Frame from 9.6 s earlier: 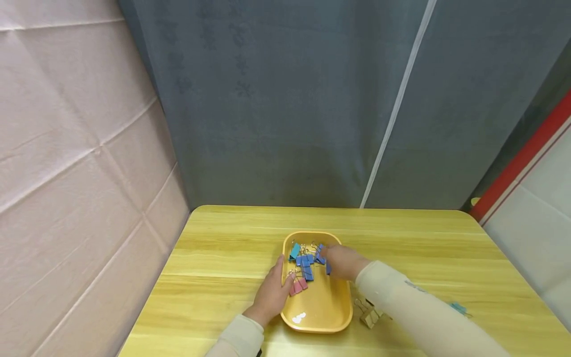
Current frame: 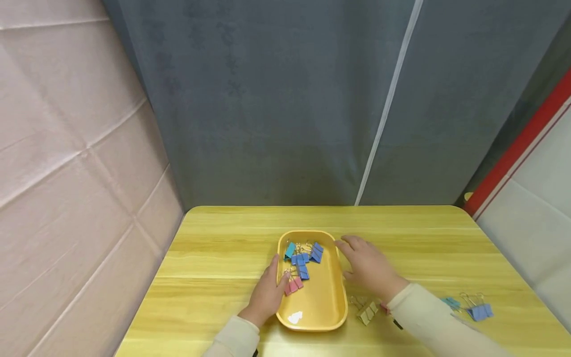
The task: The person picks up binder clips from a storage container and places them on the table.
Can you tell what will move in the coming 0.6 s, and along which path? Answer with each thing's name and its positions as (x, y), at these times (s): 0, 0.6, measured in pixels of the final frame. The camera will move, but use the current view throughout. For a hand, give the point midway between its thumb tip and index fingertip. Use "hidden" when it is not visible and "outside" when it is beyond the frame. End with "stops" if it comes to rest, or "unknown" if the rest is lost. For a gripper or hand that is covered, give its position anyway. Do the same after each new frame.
right hand: (342, 259) (316, 268)

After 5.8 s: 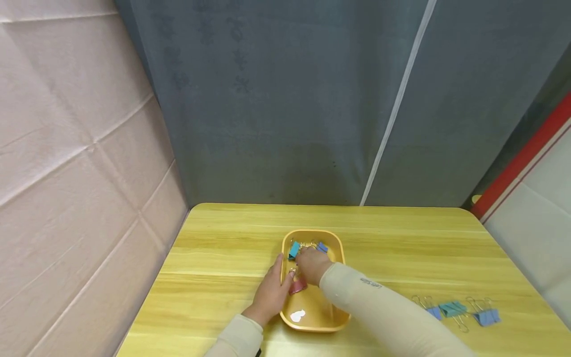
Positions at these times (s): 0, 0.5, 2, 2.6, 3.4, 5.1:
blue binder clip: hidden hidden (332, 267) (345, 273) (369, 292) (376, 338)
right hand: (305, 269) (308, 266) (331, 265) (345, 273) (367, 294) (377, 340)

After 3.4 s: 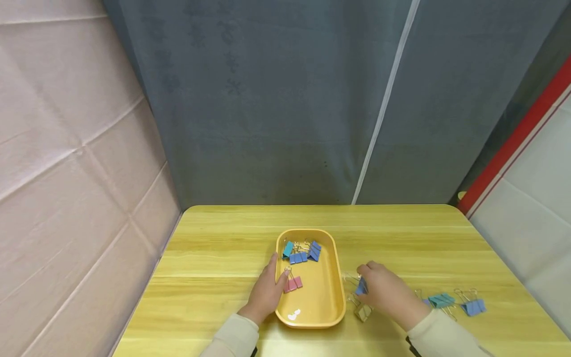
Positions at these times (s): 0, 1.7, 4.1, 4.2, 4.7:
blue binder clip: (361, 287) (369, 332) (373, 343) (373, 343) (376, 348)
right hand: (359, 289) (370, 333) stops

